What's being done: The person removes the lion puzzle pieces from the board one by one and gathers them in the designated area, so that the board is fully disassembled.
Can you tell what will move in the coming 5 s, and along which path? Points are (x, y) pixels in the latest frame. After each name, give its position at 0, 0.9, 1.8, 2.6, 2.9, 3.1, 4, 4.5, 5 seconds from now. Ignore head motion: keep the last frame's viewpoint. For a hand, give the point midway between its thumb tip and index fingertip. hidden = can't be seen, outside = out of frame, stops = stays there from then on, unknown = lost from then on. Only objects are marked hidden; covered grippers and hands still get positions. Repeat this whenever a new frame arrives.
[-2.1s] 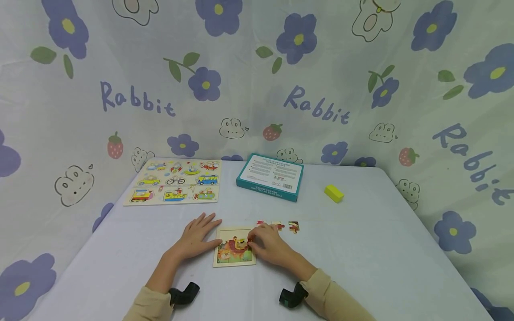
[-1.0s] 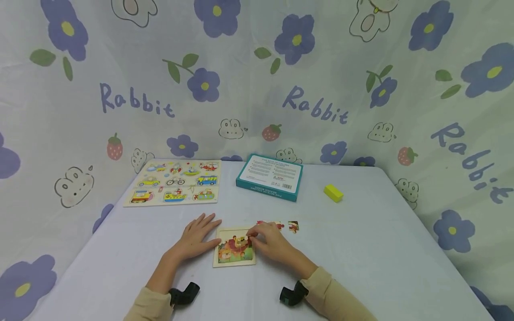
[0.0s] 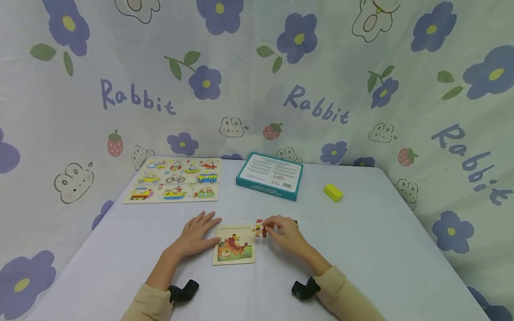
lion face puzzle piece: (259, 231) (286, 234) (296, 239) stops
right hand: (258, 229) (287, 233) (294, 236) (295, 237) (292, 242) (292, 243) (281, 236) (260, 238) (238, 246)

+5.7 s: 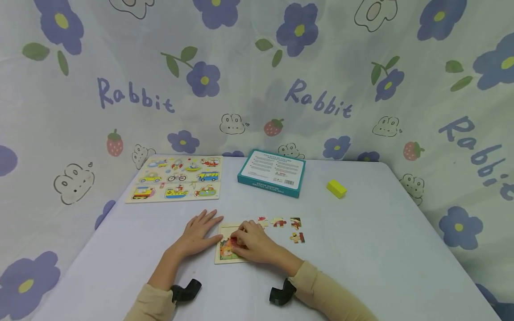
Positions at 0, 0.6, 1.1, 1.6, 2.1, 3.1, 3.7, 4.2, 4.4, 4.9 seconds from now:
red lion mane puzzle piece: (234, 241) (235, 240) (235, 240) (236, 238) (237, 238) (257, 238) (273, 238) (279, 238) stops
right hand: (225, 247) (225, 245) (225, 244) (226, 245) (225, 243) (247, 237) (264, 234) (271, 233) stops

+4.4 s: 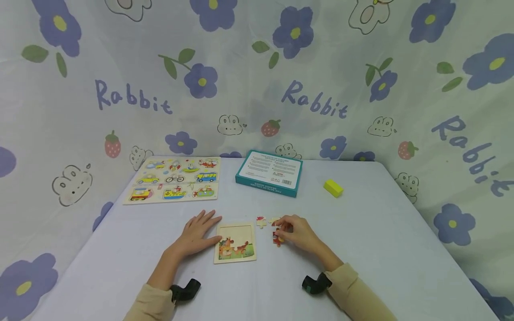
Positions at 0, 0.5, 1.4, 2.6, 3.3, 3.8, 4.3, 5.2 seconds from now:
right hand: (270, 233) (273, 232) (272, 232) (249, 244) (220, 245) (217, 245) (216, 246) (217, 239)

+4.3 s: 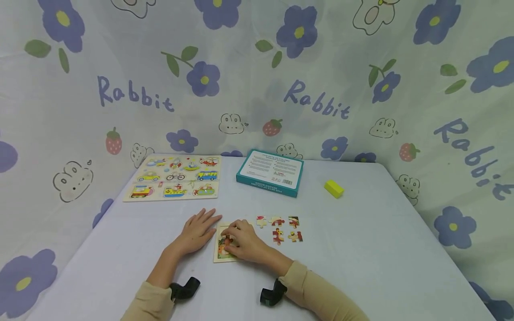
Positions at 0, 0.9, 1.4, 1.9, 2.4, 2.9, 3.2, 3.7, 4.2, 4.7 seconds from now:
lion tail puzzle piece: (225, 240) (226, 236) (230, 238) (246, 237) (257, 235) (262, 236) (262, 236) (263, 236) (262, 236) hidden
right hand: (216, 245) (217, 237) (224, 239) (239, 239) (250, 236) (256, 236) (257, 236) (257, 237) (257, 235) (247, 242)

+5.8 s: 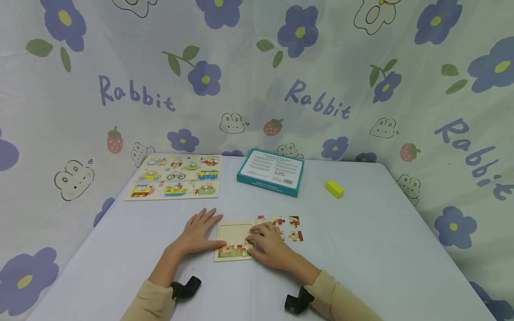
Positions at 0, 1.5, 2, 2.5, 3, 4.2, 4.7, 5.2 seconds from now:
green grass corner puzzle piece: (249, 247) (253, 243) (259, 241) (270, 245) (284, 249) (301, 254) stops
right hand: (241, 249) (247, 242) (252, 238) (263, 243) (277, 246) (296, 251) stops

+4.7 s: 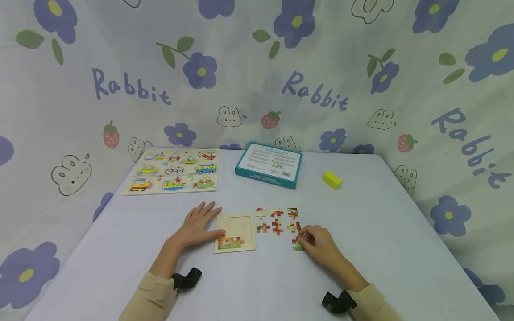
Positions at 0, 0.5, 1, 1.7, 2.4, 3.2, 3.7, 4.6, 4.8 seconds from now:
right hand: (295, 241) (295, 240) (294, 234) (266, 234) (236, 245) (225, 247) stops

